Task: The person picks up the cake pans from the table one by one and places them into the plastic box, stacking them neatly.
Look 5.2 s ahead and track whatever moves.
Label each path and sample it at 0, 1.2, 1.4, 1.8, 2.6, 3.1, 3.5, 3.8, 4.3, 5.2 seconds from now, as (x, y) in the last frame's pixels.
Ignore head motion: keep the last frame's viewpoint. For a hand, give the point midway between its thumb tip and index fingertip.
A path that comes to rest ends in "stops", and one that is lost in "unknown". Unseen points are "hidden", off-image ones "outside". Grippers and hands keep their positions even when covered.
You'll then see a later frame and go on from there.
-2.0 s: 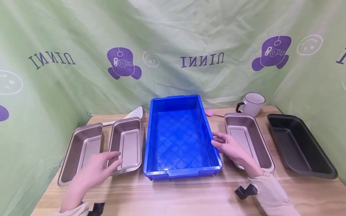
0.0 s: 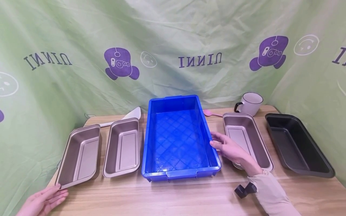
champagne metal loaf pan: (79, 155) (79, 133) (93, 125) (121, 115) (161, 115) (170, 125) (174, 128) (178, 130) (180, 131) (181, 132)
left hand: (58, 189) (63, 168) (76, 158) (102, 145) (143, 137) (156, 141) (160, 143) (165, 149) (167, 151) (155, 143)

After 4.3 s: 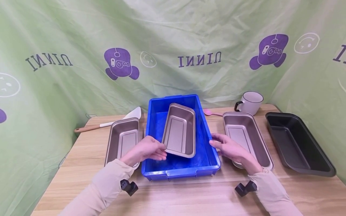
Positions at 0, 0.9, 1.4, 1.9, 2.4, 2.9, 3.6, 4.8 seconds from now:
left hand: (166, 151) (155, 142) (124, 147) (102, 161) (100, 173) (106, 175) (108, 178) (111, 175)

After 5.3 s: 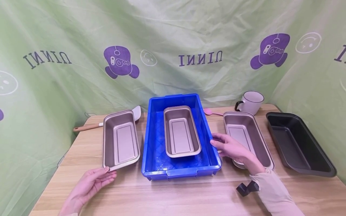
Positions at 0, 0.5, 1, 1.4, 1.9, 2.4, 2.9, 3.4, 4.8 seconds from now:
champagne metal loaf pan: (121, 140) (118, 132) (122, 124) (127, 117) (145, 113) (162, 116) (173, 120) (179, 125) (181, 130)
left hand: (108, 171) (105, 164) (110, 156) (114, 149) (131, 143) (148, 140) (159, 140) (167, 144) (162, 146)

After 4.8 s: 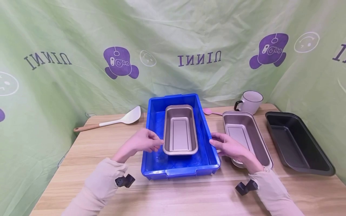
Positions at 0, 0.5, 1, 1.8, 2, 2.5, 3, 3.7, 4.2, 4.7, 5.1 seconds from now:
left hand: (161, 145) (152, 141) (145, 138) (146, 141) stops
right hand: (209, 139) (209, 139) (209, 140) (210, 139) (210, 138) (223, 134) (250, 140) (274, 163) (268, 171) (265, 171) (262, 171)

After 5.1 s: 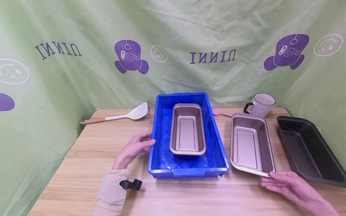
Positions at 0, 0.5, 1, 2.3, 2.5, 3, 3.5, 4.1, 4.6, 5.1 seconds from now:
champagne metal loaf pan: (252, 145) (257, 139) (262, 129) (221, 107) (213, 109) (200, 115) (192, 121) (186, 125) (187, 129) (187, 129)
right hand: (272, 178) (274, 172) (273, 162) (233, 138) (226, 138) (212, 140) (205, 142) (200, 148) (204, 152) (208, 142)

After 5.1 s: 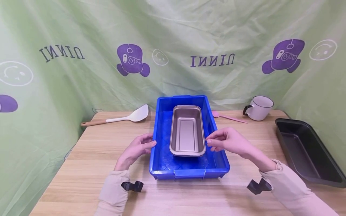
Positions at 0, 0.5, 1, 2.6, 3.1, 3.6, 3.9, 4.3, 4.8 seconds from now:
black loaf pan: (310, 152) (310, 152) (310, 152) hidden hidden (295, 148) (292, 148) (287, 148) (285, 135)
right hand: (208, 143) (240, 144) (294, 154) unknown

